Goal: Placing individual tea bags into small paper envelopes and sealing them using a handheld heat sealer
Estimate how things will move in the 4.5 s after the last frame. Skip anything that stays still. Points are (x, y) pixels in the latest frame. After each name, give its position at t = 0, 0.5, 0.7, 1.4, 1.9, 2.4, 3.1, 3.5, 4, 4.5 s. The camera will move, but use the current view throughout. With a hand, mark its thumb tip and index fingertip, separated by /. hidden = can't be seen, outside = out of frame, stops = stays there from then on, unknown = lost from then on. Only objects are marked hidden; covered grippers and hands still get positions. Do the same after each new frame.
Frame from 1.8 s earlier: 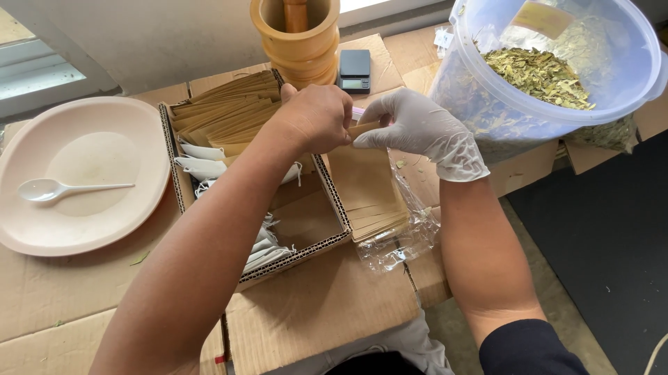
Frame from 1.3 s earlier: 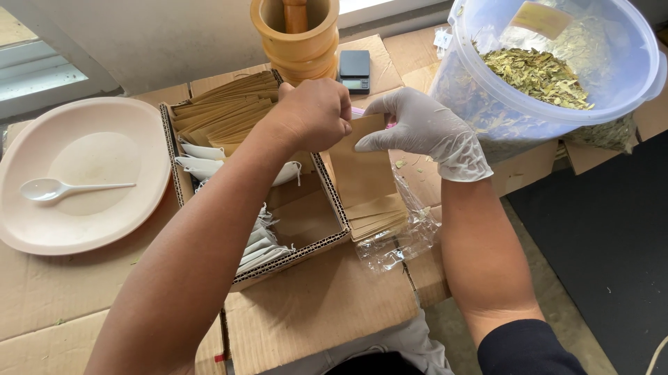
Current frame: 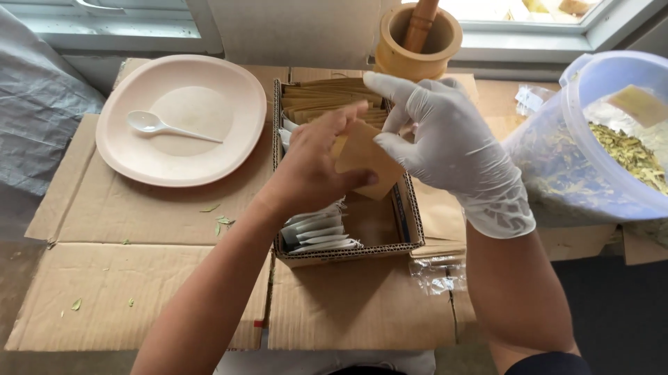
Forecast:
brown paper envelope: (367, 158) (357, 144) (355, 134) (358, 110) (373, 136) (355, 150) (370, 140) (355, 151) (361, 153) (361, 151)
white tea bag: (365, 194) (365, 194) (365, 194) (365, 194) (365, 194) (365, 194) (365, 194) (365, 194) (365, 194) (374, 208)
left hand: (376, 180)/(363, 105) (338, 140)/(331, 112) (335, 140)/(328, 113) (347, 155)/(308, 87) (362, 170)/(337, 106) (353, 161)/(334, 112) (338, 150)/(336, 120) (338, 153)/(323, 114) (337, 143)/(323, 118) (351, 224)/(367, 236)
right hand: (386, 133)/(362, 81) (366, 141)/(368, 82) (374, 143)/(371, 91) (402, 111)/(410, 41) (404, 121)/(401, 49) (371, 126)/(355, 76) (385, 117)/(375, 66) (370, 130)/(345, 89) (372, 137)/(363, 95) (399, 161)/(378, 163)

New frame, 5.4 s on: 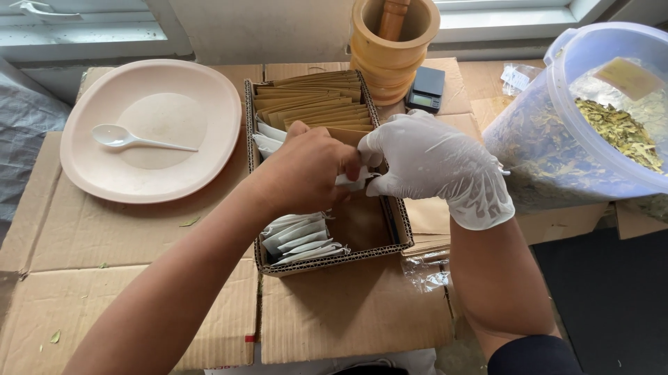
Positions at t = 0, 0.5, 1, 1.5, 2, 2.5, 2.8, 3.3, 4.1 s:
brown paper envelope: (348, 144) (345, 143) (351, 141) (361, 89) (346, 88) (323, 102) (318, 106) (321, 110) (314, 120)
left hand: (347, 196)/(351, 182) (335, 178)/(344, 154) (327, 158)/(334, 157) (309, 151)/(323, 152) (329, 154)/(290, 111) (334, 149)/(298, 50) (313, 141)/(303, 65) (336, 146)/(307, 81) (337, 145)/(334, 104)
right hand: (362, 195)/(367, 175) (368, 171)/(366, 163) (371, 147)/(368, 126) (397, 84)/(397, 89) (394, 73)/(387, 50) (350, 101)/(348, 83) (340, 106)/(333, 75) (341, 106)/(337, 67) (327, 107)/(332, 68)

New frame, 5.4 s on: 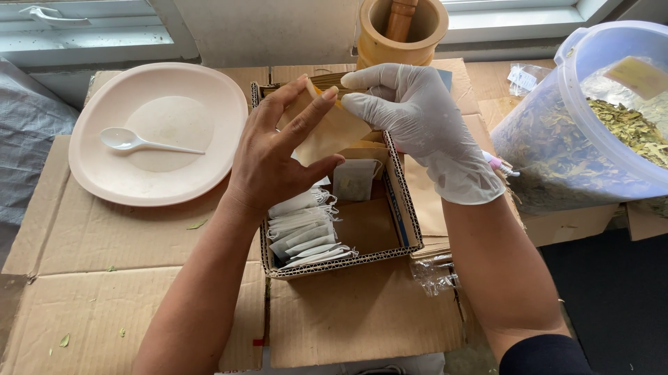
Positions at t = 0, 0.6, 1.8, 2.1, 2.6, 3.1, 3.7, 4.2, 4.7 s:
left hand: (343, 154)/(329, 98) (335, 160)/(331, 96) (335, 161)/(341, 100) (333, 159)/(334, 91) (331, 154)/(309, 77) (326, 150)/(305, 76) (328, 150)/(306, 77) (327, 149)/(300, 74) (330, 150)/(298, 75)
right hand: (349, 97)/(344, 86) (352, 114)/(336, 68) (337, 115)/(345, 53) (344, 110)/(362, 47) (342, 120)/(360, 45) (334, 127)/(349, 40) (341, 114)/(355, 42) (336, 133)/(338, 45) (334, 119)/(352, 46)

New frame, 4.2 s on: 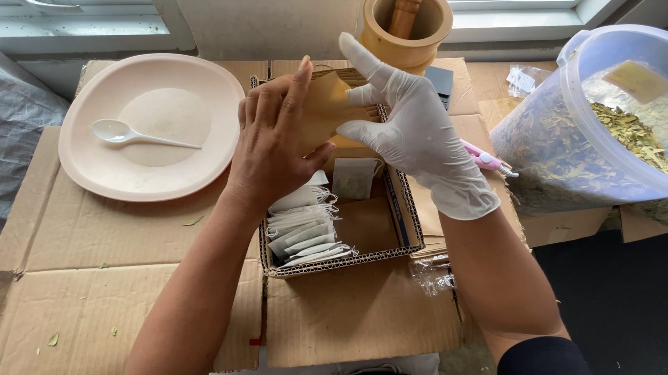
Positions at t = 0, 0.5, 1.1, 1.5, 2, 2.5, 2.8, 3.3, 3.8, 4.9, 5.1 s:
brown paper envelope: (322, 112) (326, 110) (328, 107) (326, 108) (329, 106) (332, 105) (332, 103) (330, 105) (326, 102) (323, 112) (323, 111)
left hand: (329, 145)/(304, 67) (331, 147)/(302, 69) (338, 141)/(299, 71) (343, 148)/(303, 71) (342, 151)/(299, 64) (341, 155)/(304, 67) (345, 158)/(299, 64) (334, 144)/(303, 68) (328, 142)/(298, 68) (346, 151)/(303, 74) (346, 152)/(301, 75)
right hand: (340, 129)/(345, 38) (338, 115)/(358, 41) (330, 125)/(356, 32) (334, 110)/(343, 53) (335, 106)/(347, 47) (327, 119)/(349, 42) (330, 113)/(357, 34) (328, 131)/(360, 11) (338, 126)/(362, 13) (336, 133)/(336, 29) (334, 134)/(336, 30)

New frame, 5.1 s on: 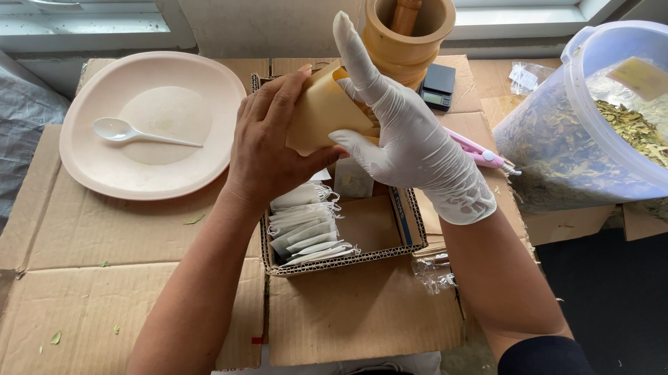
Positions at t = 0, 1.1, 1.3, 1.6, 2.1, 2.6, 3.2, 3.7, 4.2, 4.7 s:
brown paper envelope: (325, 110) (321, 111) (316, 105) (316, 105) (321, 122) (336, 125) (329, 129) (320, 122) (316, 115) (313, 114)
white tea bag: (354, 178) (354, 178) (354, 178) (354, 178) (354, 178) (354, 178) (364, 142) (388, 59) (372, 66) (370, 72)
left hand: (348, 152)/(303, 73) (344, 141)/(316, 96) (346, 142)/(291, 67) (345, 140)/(293, 66) (356, 168)/(303, 88) (363, 175)/(320, 100) (360, 171)/(311, 106) (354, 154)/(302, 92) (344, 148)/(294, 87) (342, 150)/(290, 82)
right hand: (336, 133)/(338, 28) (334, 118)/(348, 27) (336, 125)/(353, 26) (346, 114)/(367, 17) (367, 136)/(355, 66) (364, 161)/(368, 94) (362, 128)/(367, 127) (417, 39)/(416, 12) (377, 61)/(389, 48) (372, 67)/(380, 55)

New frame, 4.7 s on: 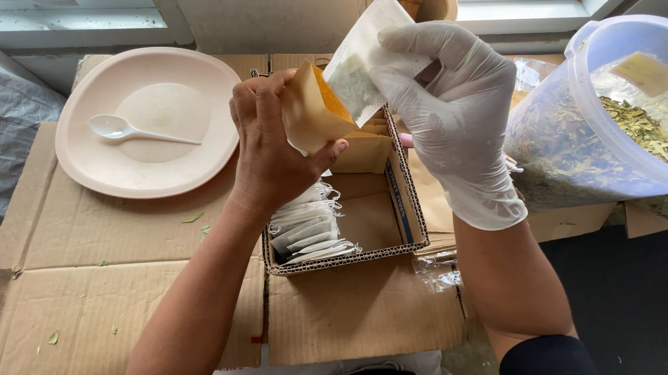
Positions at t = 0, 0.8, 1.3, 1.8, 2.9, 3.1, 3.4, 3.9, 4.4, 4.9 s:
brown paper envelope: (313, 109) (316, 112) (315, 109) (313, 108) (309, 106) (307, 105) (304, 104) (300, 100) (308, 103) (314, 104)
white tea bag: (374, 60) (374, 54) (369, 48) (358, 54) (358, 59) (355, 64) (357, 70) (353, 81) (362, 96) (355, 94)
left hand: (342, 145)/(289, 76) (345, 147)/(293, 77) (345, 147)/(293, 76) (348, 144)/(291, 73) (345, 143)/(287, 71) (347, 138)/(285, 71) (339, 139)/(283, 69) (325, 133)/(278, 68) (322, 136)/(297, 69) (329, 141)/(303, 71)
right hand: (374, 59)/(382, 47) (363, 68)/(366, 50) (365, 69)/(369, 50) (339, 90)/(356, 47) (356, 80)/outside (343, 87)/outside (348, 96)/outside (341, 101)/outside (327, 130)/(363, 7) (339, 127)/(370, 2)

